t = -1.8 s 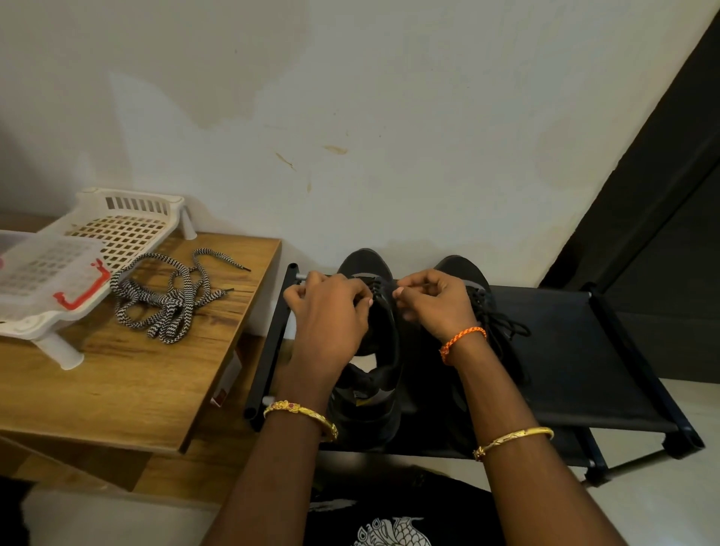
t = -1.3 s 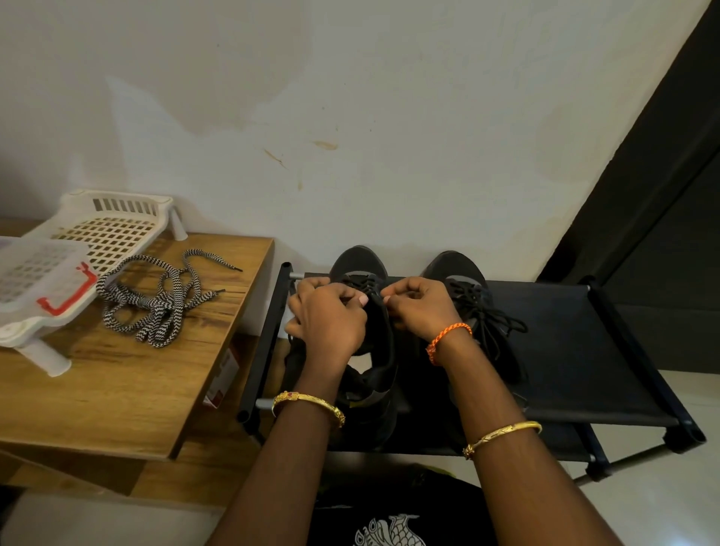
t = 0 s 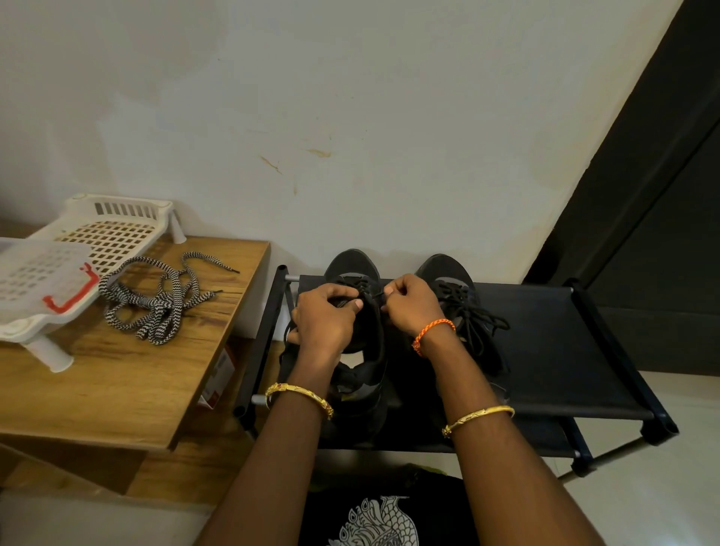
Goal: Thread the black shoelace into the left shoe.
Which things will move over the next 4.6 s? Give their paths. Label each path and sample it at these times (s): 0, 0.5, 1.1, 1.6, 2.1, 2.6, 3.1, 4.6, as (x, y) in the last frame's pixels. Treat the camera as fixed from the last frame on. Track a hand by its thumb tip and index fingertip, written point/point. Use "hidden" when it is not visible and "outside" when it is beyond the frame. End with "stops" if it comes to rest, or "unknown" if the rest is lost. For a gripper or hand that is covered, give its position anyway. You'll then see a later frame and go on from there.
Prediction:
left hand: (360, 298)/(358, 291) (344, 320)/(327, 314) (342, 318)/(314, 308) (309, 312)/(301, 300) (313, 315)/(318, 309) (329, 295)/(334, 306) (322, 295)/(327, 307) (334, 289)/(341, 283)
right hand: (388, 289)/(386, 292) (480, 286)/(475, 279) (445, 279)/(431, 277) (385, 298)/(370, 293) (476, 291)/(466, 291) (381, 298)/(367, 295) (408, 309)/(398, 305) (387, 282)/(378, 284)

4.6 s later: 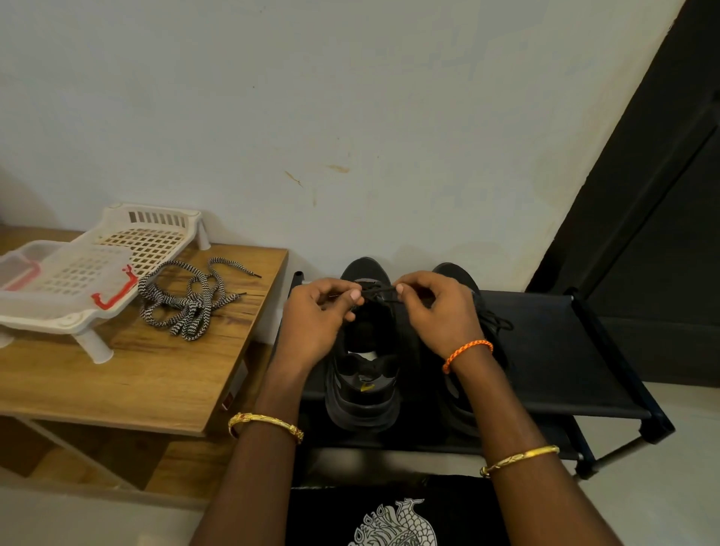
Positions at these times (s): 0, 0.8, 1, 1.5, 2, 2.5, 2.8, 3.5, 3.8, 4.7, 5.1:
black shoelace: (378, 294) (374, 295) (368, 295) (358, 296) (354, 297) (356, 296) (361, 294) (362, 296) (360, 296) (350, 303) (356, 302)
left hand: (354, 290)/(361, 284) (356, 314)/(352, 298) (354, 308)/(352, 301) (342, 307)/(346, 302) (336, 308)/(347, 298) (345, 308)/(349, 301) (350, 308)/(348, 302) (347, 313)/(353, 303) (353, 316)/(355, 303) (269, 284)/(277, 283) (300, 285)/(303, 286)
right hand: (402, 284)/(394, 286) (404, 293)/(401, 295) (380, 301)/(378, 303) (359, 304)/(359, 306) (358, 303)/(357, 305) (361, 303)/(363, 309) (360, 304)/(363, 310) (361, 306)/(360, 311) (359, 313)/(359, 312) (382, 327)/(407, 303) (380, 330)/(408, 308)

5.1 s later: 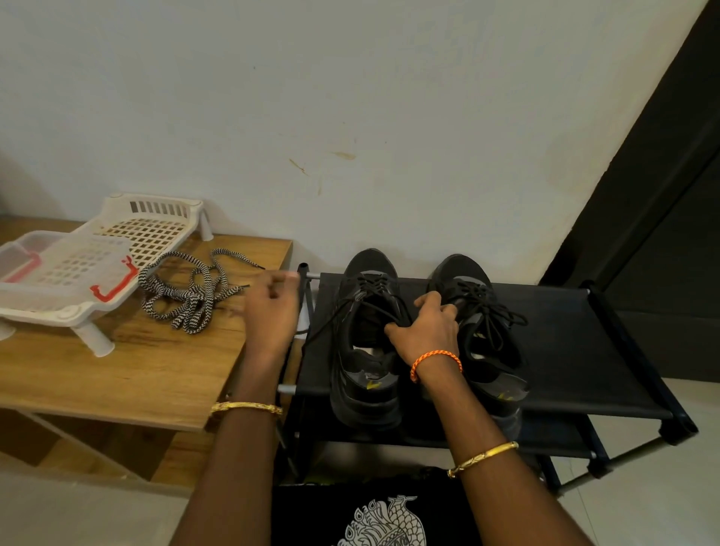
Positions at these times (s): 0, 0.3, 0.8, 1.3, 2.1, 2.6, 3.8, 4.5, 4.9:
black shoelace: (362, 295) (364, 295) (339, 300) (367, 290) (365, 289) (350, 293) (382, 285) stops
left hand: (304, 277)/(307, 279) (344, 288)/(346, 299) (214, 280)/(215, 278) (344, 292)/(347, 298) (336, 308)/(339, 310) (363, 249)/(385, 255) (382, 273)/(388, 270) (375, 298)/(377, 294) (385, 300)/(388, 300)
right hand: (387, 324)/(416, 302) (386, 327)/(417, 304) (386, 328)/(414, 307) (388, 313)/(397, 306) (388, 316)/(398, 308) (353, 295)/(344, 279) (388, 275)/(400, 266) (391, 299)/(396, 304) (395, 300)/(394, 302)

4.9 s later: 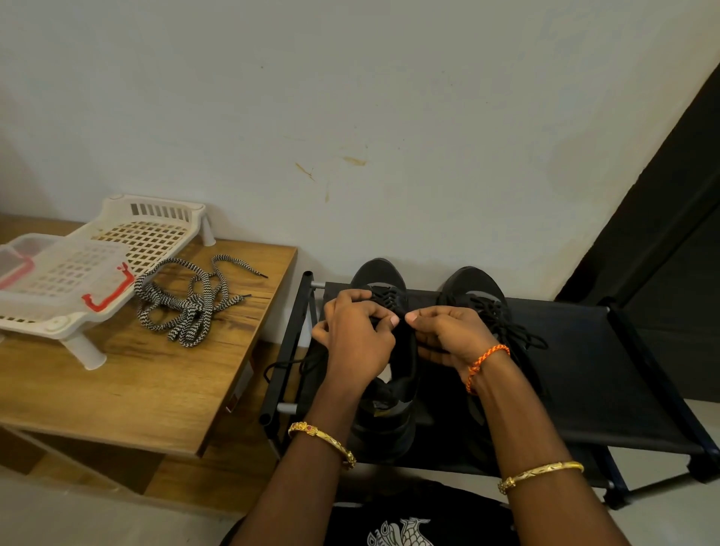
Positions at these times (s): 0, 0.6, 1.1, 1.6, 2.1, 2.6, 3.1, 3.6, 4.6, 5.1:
black shoelace: (391, 305) (396, 307) (411, 317) (392, 307) (401, 308) (383, 304) (387, 305) (388, 304) (441, 173) (456, 155)
left hand: (394, 316)/(397, 318) (401, 317)/(399, 313) (370, 331)/(336, 310) (371, 337)/(322, 315) (373, 333)/(346, 314) (354, 300)/(355, 316) (366, 301)/(358, 320) (357, 300)/(354, 318) outside outside
right hand: (405, 317)/(404, 319) (423, 307)/(421, 312) (505, 272)/(517, 274) (419, 308)/(416, 318) (486, 264)/(494, 274) (411, 308)/(418, 324) (412, 315)/(415, 328) (431, 319)/(434, 333) outside outside

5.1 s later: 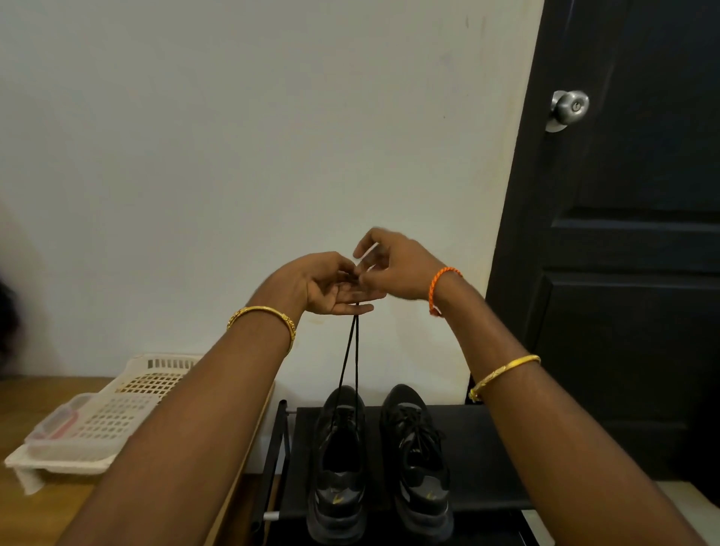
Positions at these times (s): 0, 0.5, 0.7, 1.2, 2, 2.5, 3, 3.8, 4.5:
black shoelace: (352, 351) (355, 335) (351, 336) (352, 343) (347, 337) (341, 332) (344, 415) (341, 421) (343, 422)
left hand: (359, 277)/(372, 284) (348, 280)/(368, 294) (345, 270)/(363, 283) (348, 269)/(347, 278) (342, 271)/(349, 277) (284, 313)/(291, 306) (285, 403)/(271, 402) (333, 425)/(331, 427) (329, 421)/(326, 437)
right hand: (356, 281)/(355, 265) (369, 258)/(356, 256) (370, 255)/(365, 261) (359, 279)/(355, 287) (353, 273)/(356, 277) (415, 299)/(410, 311) (467, 372)/(467, 375) (348, 434)/(348, 422) (362, 428)/(356, 432)

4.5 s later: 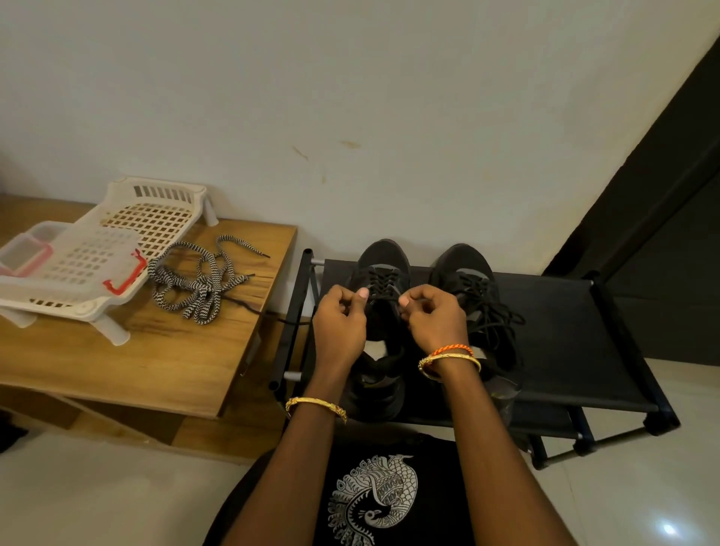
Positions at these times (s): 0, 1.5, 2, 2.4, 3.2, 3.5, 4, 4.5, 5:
black shoelace: (382, 290) (384, 273) (378, 276) (380, 279) (382, 282) (373, 284) (379, 287) stops
left hand: (363, 288)/(359, 308) (382, 283)/(382, 273) (381, 282)/(385, 263) (375, 281)/(378, 262) (370, 274)/(381, 288) (369, 277)/(374, 293) (369, 272)/(380, 283) (366, 270)/(373, 283) (358, 267)/(358, 268)
right hand: (407, 299)/(400, 304) (385, 276)/(388, 264) (388, 284)/(381, 267) (388, 274)/(382, 270) (396, 264)/(394, 285) (373, 291)/(383, 299) (391, 284)/(397, 295) (405, 297)/(409, 310) (426, 281)/(420, 281)

